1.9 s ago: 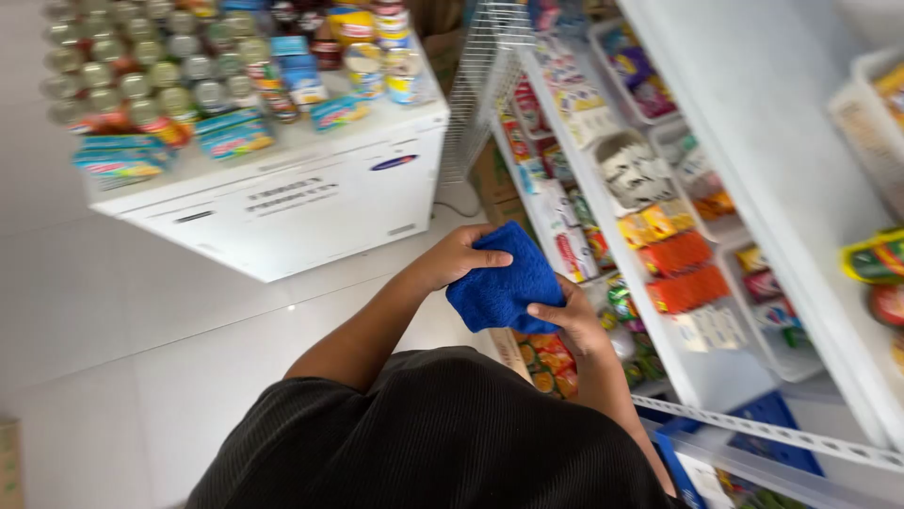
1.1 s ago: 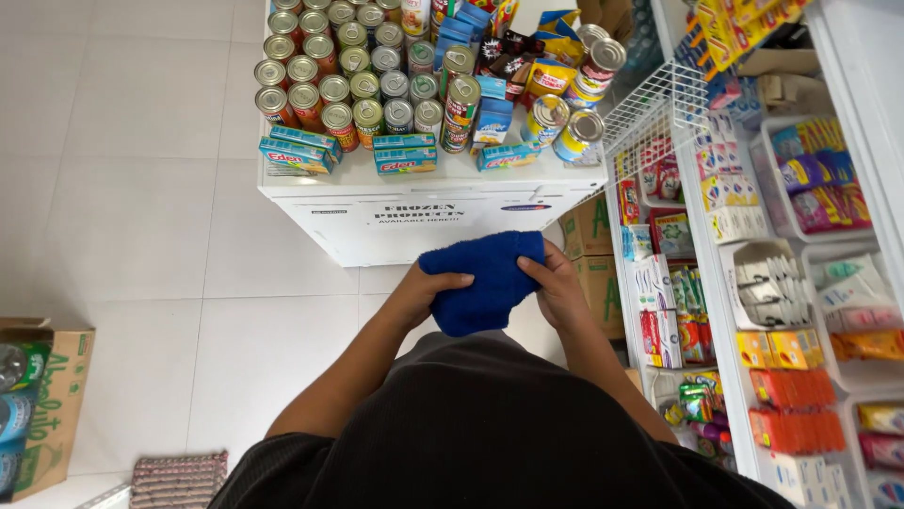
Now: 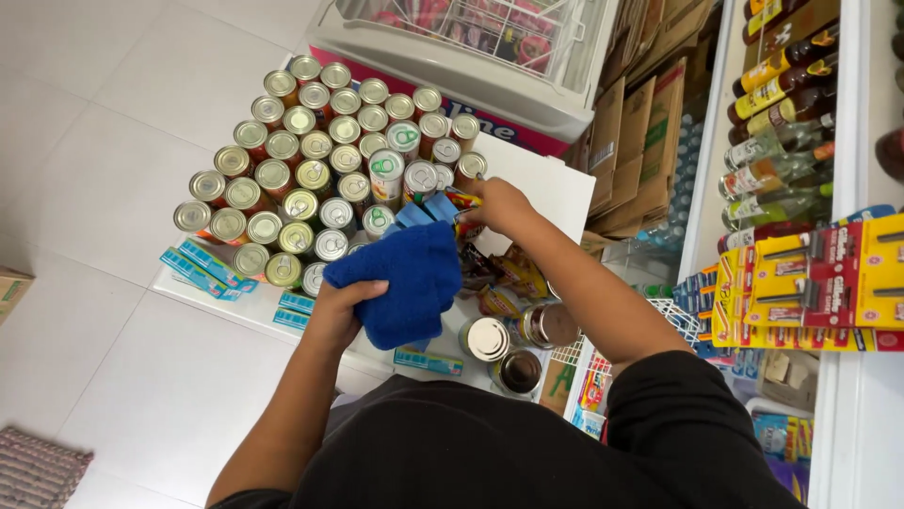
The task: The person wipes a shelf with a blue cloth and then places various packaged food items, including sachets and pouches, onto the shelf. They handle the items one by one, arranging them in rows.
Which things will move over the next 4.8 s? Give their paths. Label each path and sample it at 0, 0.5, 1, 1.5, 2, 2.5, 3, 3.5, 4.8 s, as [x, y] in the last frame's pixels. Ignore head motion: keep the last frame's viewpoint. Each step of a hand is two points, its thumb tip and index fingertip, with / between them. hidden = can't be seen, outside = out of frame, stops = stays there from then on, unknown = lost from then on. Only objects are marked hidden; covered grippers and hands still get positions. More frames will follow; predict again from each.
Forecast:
blue cloth: [405, 280] [402, 282] [410, 292] [498, 383] [524, 467] outside outside outside outside
red and yellow Datu Puti pouch: [460, 202] [501, 217] [573, 300] [580, 502] outside outside outside outside outside
red and yellow Datu Puti pouch: hidden [485, 200] [558, 259] [585, 450] outside outside outside outside hidden
left hand: [383, 292]/[376, 260] [383, 294]/[377, 262] [433, 246]/[465, 219] [556, 379]/[583, 398] outside outside outside outside outside
right hand: [461, 221]/[470, 200] [511, 202]/[514, 195] [615, 271]/[619, 273] [627, 489]/[635, 491] outside outside outside outside outside

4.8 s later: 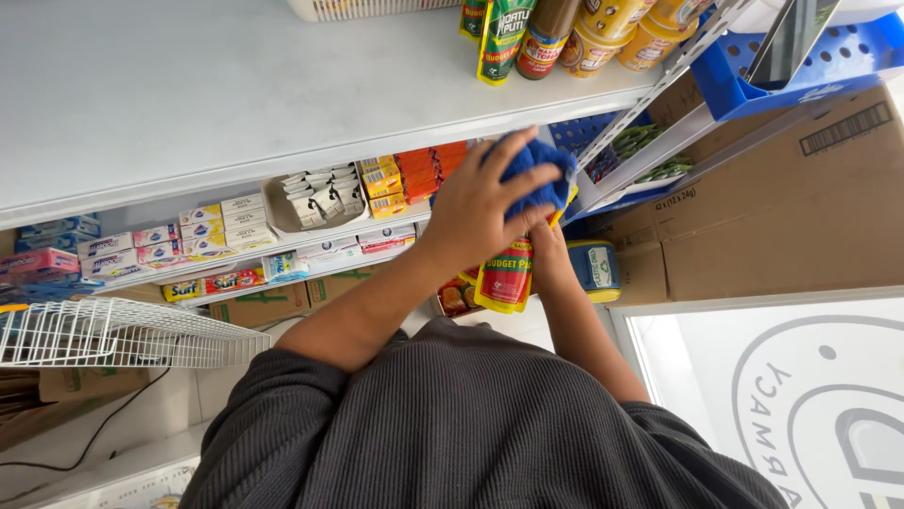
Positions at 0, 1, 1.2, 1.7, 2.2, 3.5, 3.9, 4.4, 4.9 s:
blue cloth: [537, 173] [507, 195] [475, 201] [478, 216] [471, 213] [477, 199] [482, 207] [577, 223] [553, 201]
red and yellow Datu Puti pouch: [508, 262] [516, 260] [523, 242] [519, 240] [515, 229] [481, 251] [511, 263] [566, 289] [576, 270]
red and yellow Datu Puti pouch: hidden [552, 209] [556, 209] [560, 213] [566, 225] [491, 277] [540, 248] [605, 263] [611, 271]
red and yellow Datu Puti pouch: hidden [569, 203] [580, 199] [591, 201] [609, 217] [530, 257] [561, 250] [632, 261] [647, 269]
left hand: [549, 208]/[561, 170] [519, 227]/[509, 179] [480, 195]/[476, 161] [517, 259]/[504, 186] [505, 240]/[508, 204] [456, 256]/[471, 222] [464, 261]/[464, 236] [584, 273]/[600, 216] [560, 223]/[551, 197]
right hand: [539, 209]/[522, 192] [544, 213]/[534, 213] [551, 206]/[535, 200] [551, 211]/[549, 194] [556, 215]/[566, 200] [518, 254]/[512, 233] [547, 248]/[544, 225] [584, 287]/[590, 264] [598, 301]/[610, 258]

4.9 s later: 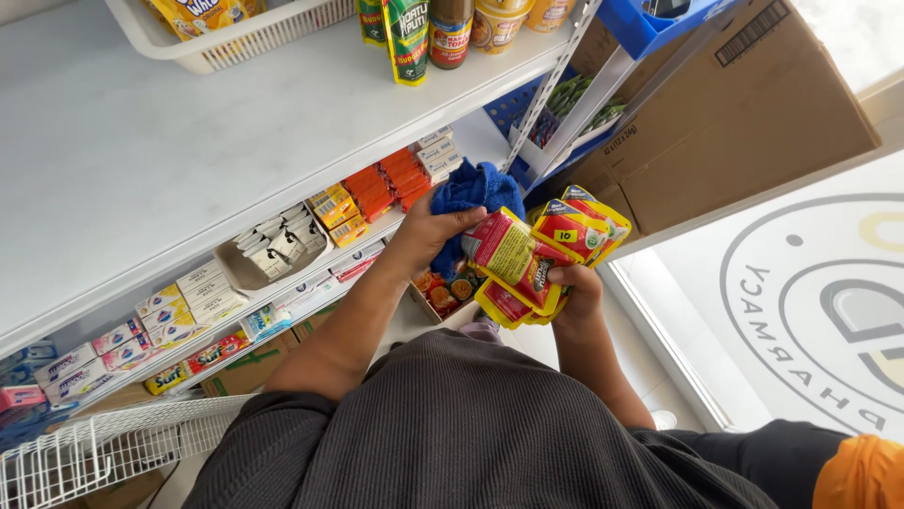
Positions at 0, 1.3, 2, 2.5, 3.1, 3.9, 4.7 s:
blue cloth: [473, 198] [441, 255] [379, 243] [354, 216] [367, 197] [377, 186] [340, 134]
red and yellow Datu Puti pouch: [517, 259] [455, 190] [316, 162] [285, 123] [292, 114] [295, 64] [292, 55]
red and yellow Datu Puti pouch: [554, 247] [479, 221] [442, 238] [423, 232] [426, 215] [439, 201] [489, 163]
red and yellow Datu Puti pouch: [586, 238] [499, 174] [450, 208] [434, 204] [440, 191] [453, 177] [510, 150]
left hand: [486, 219]/[471, 194] [431, 215]/[427, 179] [338, 187]/[332, 170] [291, 141]/[286, 129] [325, 142]/[286, 112] [315, 107]/[247, 69] [372, 165]/[318, 141]
right hand: [548, 281]/[550, 235] [482, 167]/[465, 168] [445, 246]/[420, 236] [415, 224]/[394, 215] [418, 205]/[406, 202] [435, 191]/[417, 190] [495, 119]/[451, 130]

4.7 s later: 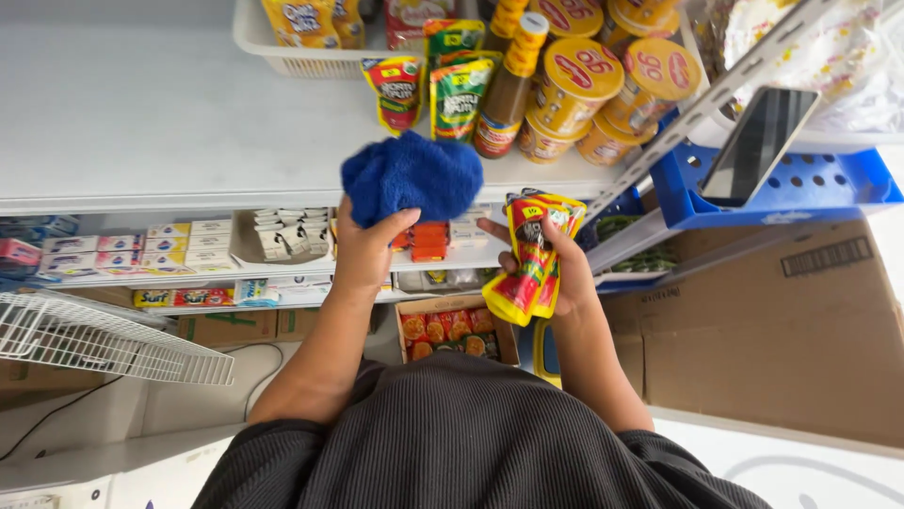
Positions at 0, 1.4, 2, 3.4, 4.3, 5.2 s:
blue cloth: [410, 178] [635, 278] [537, 294] [588, 263] [534, 269] [384, 278]
red and yellow Datu Puti pouch: [530, 254] [635, 299] [622, 273] [571, 260] [569, 267] [429, 265]
red and yellow Datu Puti pouch: [554, 252] [663, 285] [662, 293] hidden [588, 263] [478, 254]
left hand: [424, 214]/[388, 176] [648, 339]/[676, 287] [572, 319]/[576, 259] [592, 320]/[620, 255] [577, 331]/[558, 234] [416, 248]/[416, 226]
right hand: [550, 219]/[509, 211] [636, 288]/[633, 267] [663, 268]/[655, 249] [584, 268]/[577, 250] [600, 263]/[550, 250] [461, 263]/[454, 243]

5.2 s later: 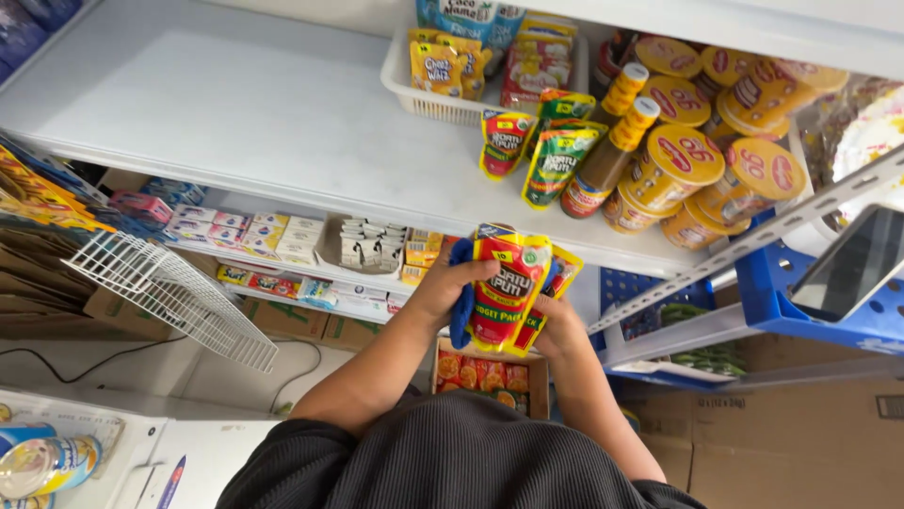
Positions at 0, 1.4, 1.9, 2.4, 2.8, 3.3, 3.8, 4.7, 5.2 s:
blue cloth: [462, 290] [524, 251] [525, 255] [529, 255] [523, 255] [557, 247] [623, 271] [526, 206] [588, 268]
red and yellow Datu Puti pouch: [506, 288] [501, 146] [509, 129] [508, 126] [504, 120] stops
red and yellow Datu Puti pouch: [547, 293] [570, 279] [568, 284] [577, 284] [574, 282] [584, 281] [562, 317] [594, 261] [566, 297]
left hand: [499, 270]/[503, 250] [513, 193]/[475, 120] [528, 169]/[491, 118] [514, 169]/[463, 115] [514, 275]/[523, 207] [556, 307]/[556, 249] [631, 285]/[649, 240] [526, 199]/[534, 177] [598, 311]/[620, 242]
right hand: [529, 297]/[525, 276] [550, 260]/[564, 250] [551, 262]/[565, 254] [561, 267]/[575, 256] [556, 269]/[568, 248] [622, 244]/[577, 232] [640, 267]/[568, 256] [620, 243]/[590, 235] [590, 249]/[567, 245]

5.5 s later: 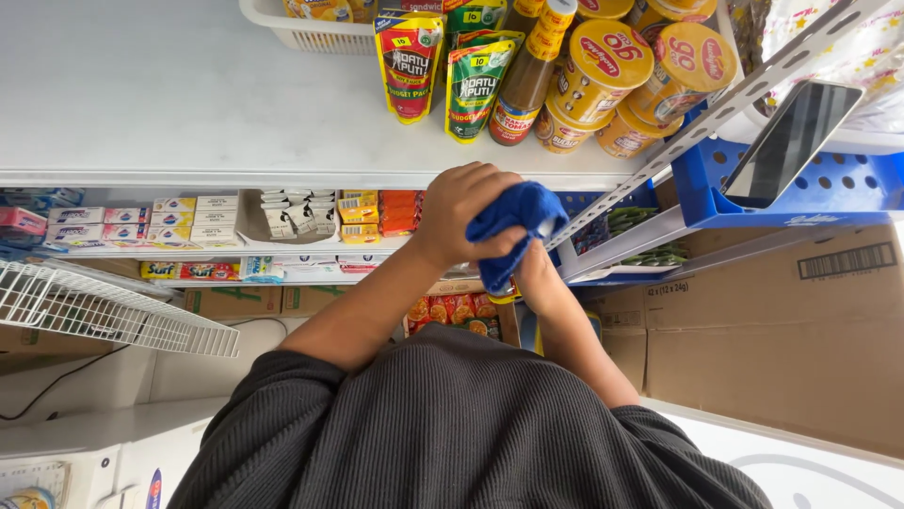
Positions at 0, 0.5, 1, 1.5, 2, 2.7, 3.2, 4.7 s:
blue cloth: [514, 226] [444, 178] [473, 212] [423, 262] [432, 254] [488, 212] [468, 226] [423, 316]
red and yellow Datu Puti pouch: [506, 276] [524, 235] [504, 193] [446, 203] [457, 196] [413, 116] [426, 88] [426, 105]
left hand: [530, 239]/[527, 180] [455, 170]/[445, 159] [514, 260]/[490, 197] [447, 206]/[434, 182] [450, 200]/[437, 187] [398, 119]/[395, 111] [433, 129]/[380, 72] [425, 309]/[432, 281]
right hand: [509, 219]/[487, 224] [579, 201]/[505, 194] [506, 190]/[488, 183] [480, 214]/[473, 163] [493, 205]/[458, 199] [506, 193]/[513, 195] [472, 206]/[479, 204] [434, 317]/[423, 287]

